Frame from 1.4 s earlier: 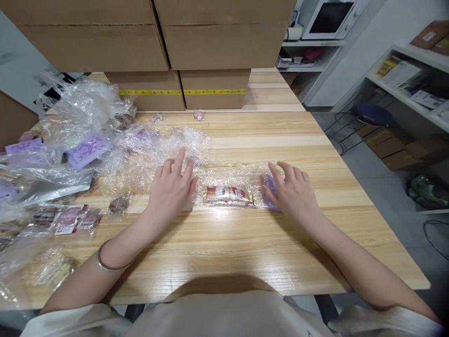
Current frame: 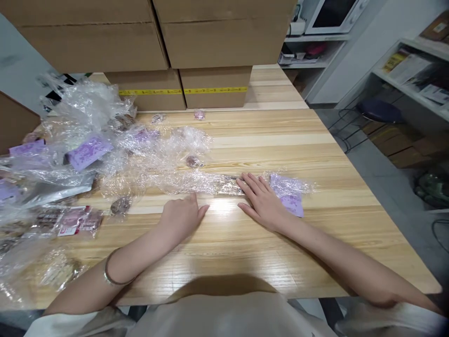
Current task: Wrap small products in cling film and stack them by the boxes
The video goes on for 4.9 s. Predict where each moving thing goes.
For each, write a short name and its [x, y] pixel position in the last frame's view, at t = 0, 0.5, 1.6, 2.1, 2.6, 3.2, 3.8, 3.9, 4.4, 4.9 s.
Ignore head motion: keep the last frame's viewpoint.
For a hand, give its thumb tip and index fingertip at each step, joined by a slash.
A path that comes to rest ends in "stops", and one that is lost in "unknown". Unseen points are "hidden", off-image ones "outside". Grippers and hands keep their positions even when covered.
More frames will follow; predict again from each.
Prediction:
red and gold snack packet: [228, 184] [240, 190] [237, 187] [237, 187] [258, 110] [250, 100] stops
clear cling film sheet: [228, 184] [252, 185] [237, 184] [237, 186] [258, 110] [250, 100] stops
clear cling film sheet: [184, 148] [184, 148] [184, 148] [184, 148] [184, 148] [181, 144] [188, 139] [194, 133] [227, 164] [224, 196]
left hand: [206, 206]/[193, 199] [242, 202]/[244, 180] [232, 194]/[239, 181] [234, 190]/[240, 184] [224, 181]/[226, 173] [202, 165]/[203, 161] [184, 163]/[186, 156] [186, 160]/[186, 156] [203, 148]/[215, 154] [235, 185]/[227, 206]
right hand: [238, 204]/[236, 181] [249, 208]/[242, 204] [240, 201]/[237, 182] [253, 198]/[243, 186] [262, 111]/[266, 108] [252, 109]/[260, 101] [213, 123]/[212, 131] [226, 110]/[224, 119] [254, 177]/[249, 182] [250, 188]/[238, 187]

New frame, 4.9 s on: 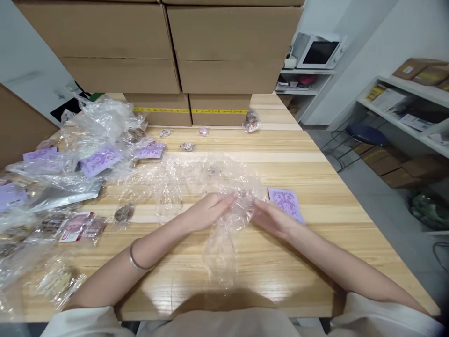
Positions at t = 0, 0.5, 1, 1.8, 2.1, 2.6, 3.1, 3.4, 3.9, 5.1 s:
clear cling film sheet: [228, 206] [256, 213] [261, 216] [236, 220] [238, 219] [239, 219] [240, 214] [240, 212] [238, 202] [230, 200]
round brown wrapped candy: [213, 170] [213, 170] [213, 170] [215, 172] [204, 158] [220, 174] [243, 199] [237, 203] [225, 195] [224, 196]
small silver wrapped candy: [187, 147] [187, 147] [187, 147] [187, 147] [187, 147] [193, 146] [247, 196] [249, 205] [240, 201] [240, 201]
purple sachet: [286, 205] [286, 205] [286, 205] [286, 205] [286, 205] [276, 203] [284, 203] stops
left hand: [237, 196]/[230, 217] [167, 175]/[165, 171] [219, 213]/[225, 200] [210, 182]/[217, 167] [203, 161]/[203, 158] [191, 154]/[189, 142] [248, 207]/[249, 196] [251, 216]/[245, 185] [233, 216]/[226, 209] [182, 253]/[200, 232]
right hand: [251, 200]/[240, 198] [261, 206]/[264, 199] [275, 185]/[262, 179] [228, 232]/[225, 199] [229, 233]/[226, 199] [266, 199]/[258, 192] [252, 213]/[252, 189] [262, 211]/[259, 193] [246, 229]/[245, 217] [217, 197]/[224, 188]

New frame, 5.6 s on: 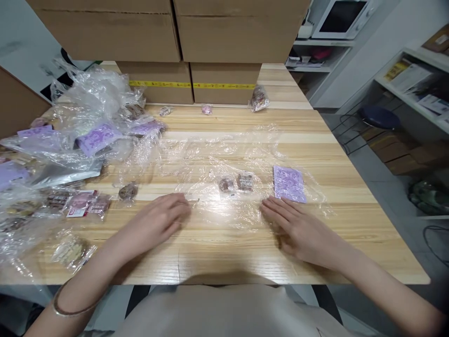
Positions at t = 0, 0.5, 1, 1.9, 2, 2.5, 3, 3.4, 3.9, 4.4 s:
clear cling film sheet: [232, 178] [226, 167] [227, 161] [231, 163] [232, 163] [235, 167] [235, 164] [237, 167] [238, 168] [240, 163]
round brown wrapped candy: [226, 185] [226, 185] [227, 182] [229, 177] [230, 174] [229, 175] [230, 171] [231, 169] [230, 169] [232, 163]
small silver wrapped candy: [245, 182] [245, 182] [239, 178] [249, 178] [249, 176] [247, 177] [247, 173] [247, 170] [246, 170] [248, 164]
left hand: [180, 218]/[193, 211] [177, 167]/[174, 167] [229, 198]/[235, 175] [182, 170]/[187, 176] [181, 162]/[184, 170] [202, 188]/[212, 175] [186, 169]/[186, 172] [192, 164]/[191, 154] [196, 173]/[203, 170] [207, 167]/[211, 159]
right hand: [282, 230]/[261, 207] [277, 167]/[276, 168] [240, 198]/[235, 173] [291, 181]/[278, 183] [293, 177]/[284, 182] [283, 190]/[268, 169] [290, 173]/[281, 173] [283, 164]/[283, 154] [281, 172]/[270, 172] [271, 154]/[269, 144]

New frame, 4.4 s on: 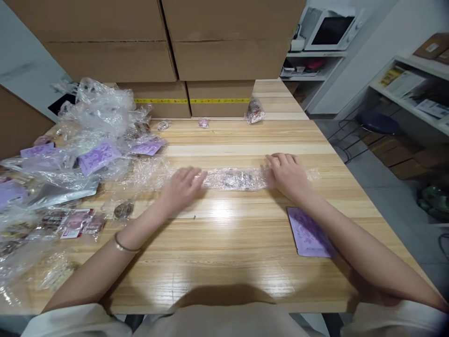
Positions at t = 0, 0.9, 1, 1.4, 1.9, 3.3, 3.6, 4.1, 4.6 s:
clear cling film sheet: [236, 178] [246, 176] [246, 175] [248, 177] [242, 177] [264, 175] [258, 173] [236, 169] [245, 172]
clear cling film sheet: [144, 176] [144, 176] [144, 176] [189, 159] [133, 166] [141, 172] stops
left hand: [204, 183]/[208, 175] [243, 198]/[239, 179] [244, 200]/[242, 182] [200, 173]/[201, 158] [154, 165]/[145, 142] [254, 198]/[254, 179] [255, 199]/[252, 183] [237, 180]/[227, 165] [234, 179]/[246, 160]
right hand: [268, 168]/[266, 157] [241, 188]/[228, 181] [249, 179]/[237, 176] [234, 190]/[232, 172] [236, 188]/[234, 172] [270, 187]/[274, 191] [261, 173]/[255, 177] [238, 189]/[233, 175] [240, 187]/[235, 177]

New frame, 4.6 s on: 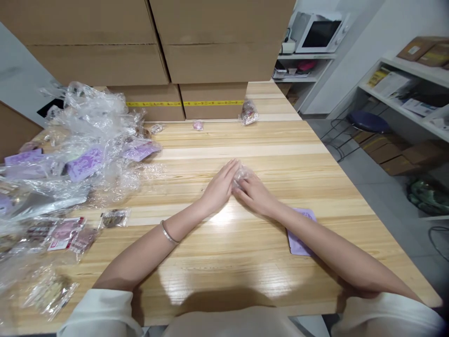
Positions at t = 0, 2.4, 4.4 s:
clear cling film sheet: [241, 175] [246, 108] [248, 110]
clear cling film sheet: [132, 180] [132, 180] [220, 160]
left hand: [230, 182]/[241, 163] [197, 164]/[198, 158] [169, 170]/[168, 165]
right hand: [235, 190]/[230, 180] [245, 129]/[246, 116] [254, 172]/[254, 144]

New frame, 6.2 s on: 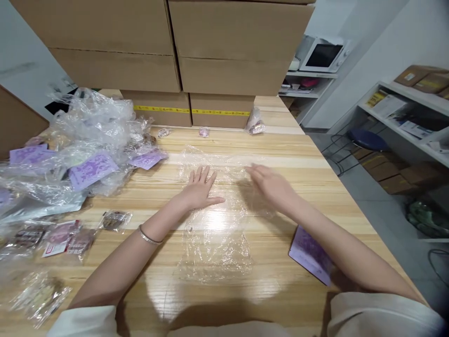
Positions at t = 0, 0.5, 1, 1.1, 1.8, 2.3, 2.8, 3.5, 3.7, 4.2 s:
purple sachet: [310, 255] [310, 255] [310, 255] [310, 255] [318, 237] [310, 231] [258, 181] [229, 197] stops
purple sachet: [149, 158] [149, 158] [147, 161] [146, 161] [212, 190] [230, 198] [226, 201] [210, 198] stops
clear cling film sheet: [221, 213] [221, 213] [220, 213] [220, 213] [220, 213] [220, 213] [220, 213] [222, 212] [222, 214] [225, 181]
left hand: [225, 201]/[216, 172] [218, 202]/[217, 175] [152, 171]/[152, 170] [149, 169]/[151, 168] [205, 171]/[203, 180] [229, 203]/[230, 186] [220, 189]/[221, 171] [174, 224]/[196, 223] [175, 226]/[194, 223] [193, 201]/[194, 205]

